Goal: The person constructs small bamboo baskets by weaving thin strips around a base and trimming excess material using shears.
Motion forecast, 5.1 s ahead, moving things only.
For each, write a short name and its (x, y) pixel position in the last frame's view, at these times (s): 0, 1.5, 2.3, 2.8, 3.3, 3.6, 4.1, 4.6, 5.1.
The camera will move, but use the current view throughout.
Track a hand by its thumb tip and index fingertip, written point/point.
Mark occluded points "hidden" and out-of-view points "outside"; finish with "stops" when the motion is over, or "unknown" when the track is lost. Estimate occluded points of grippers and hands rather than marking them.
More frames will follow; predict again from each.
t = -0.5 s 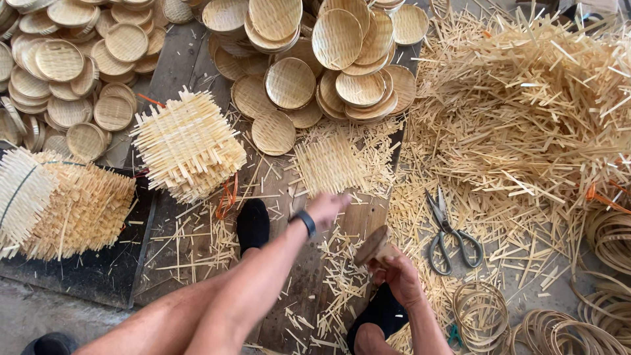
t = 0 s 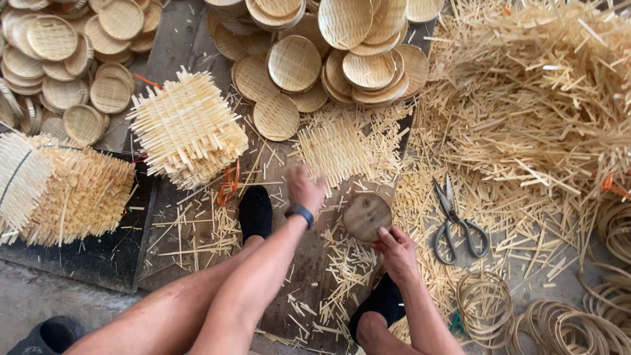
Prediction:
square woven bamboo mat: (330, 150) (367, 226) (371, 215) (366, 212) stops
thin bamboo ring: hidden hidden hidden (502, 301) (413, 303) (395, 299) (367, 223) (361, 220) (363, 217)
left hand: (326, 176)/(309, 165) (359, 181)/(351, 157) (349, 214)/(344, 204) (349, 193)/(320, 171) (413, 196)/(402, 247) (383, 193)/(379, 240) (348, 192)/(346, 206) (345, 187)/(341, 199) (342, 208)/(340, 203)
right hand: (380, 231)/(375, 226) (389, 233)/(391, 230) (410, 233)/(413, 229) (513, 284)/(518, 278) (419, 259)/(416, 249) (397, 248)/(393, 246) (403, 202)/(394, 219) (389, 210)/(385, 216) (389, 221)/(394, 216)

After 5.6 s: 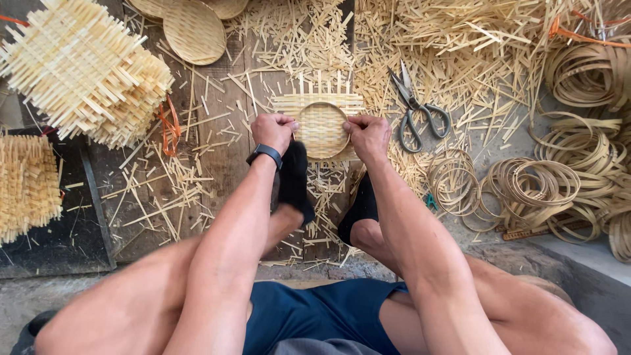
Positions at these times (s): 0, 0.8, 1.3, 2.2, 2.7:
square woven bamboo mat: (318, 123) (318, 123) (329, 133) hidden hidden
metal shears: (414, 106) (414, 106) (414, 106) (414, 106) (412, 138)
left hand: (296, 125)/(291, 121) (321, 98)/(318, 90) (338, 100)/(329, 106) (330, 142)/(333, 129) (332, 134)/(347, 106)
right hand: (346, 125)/(350, 120) (336, 141)/(333, 160) (321, 153)/(320, 167) (433, 143)/(445, 135) (414, 160)/(420, 152)

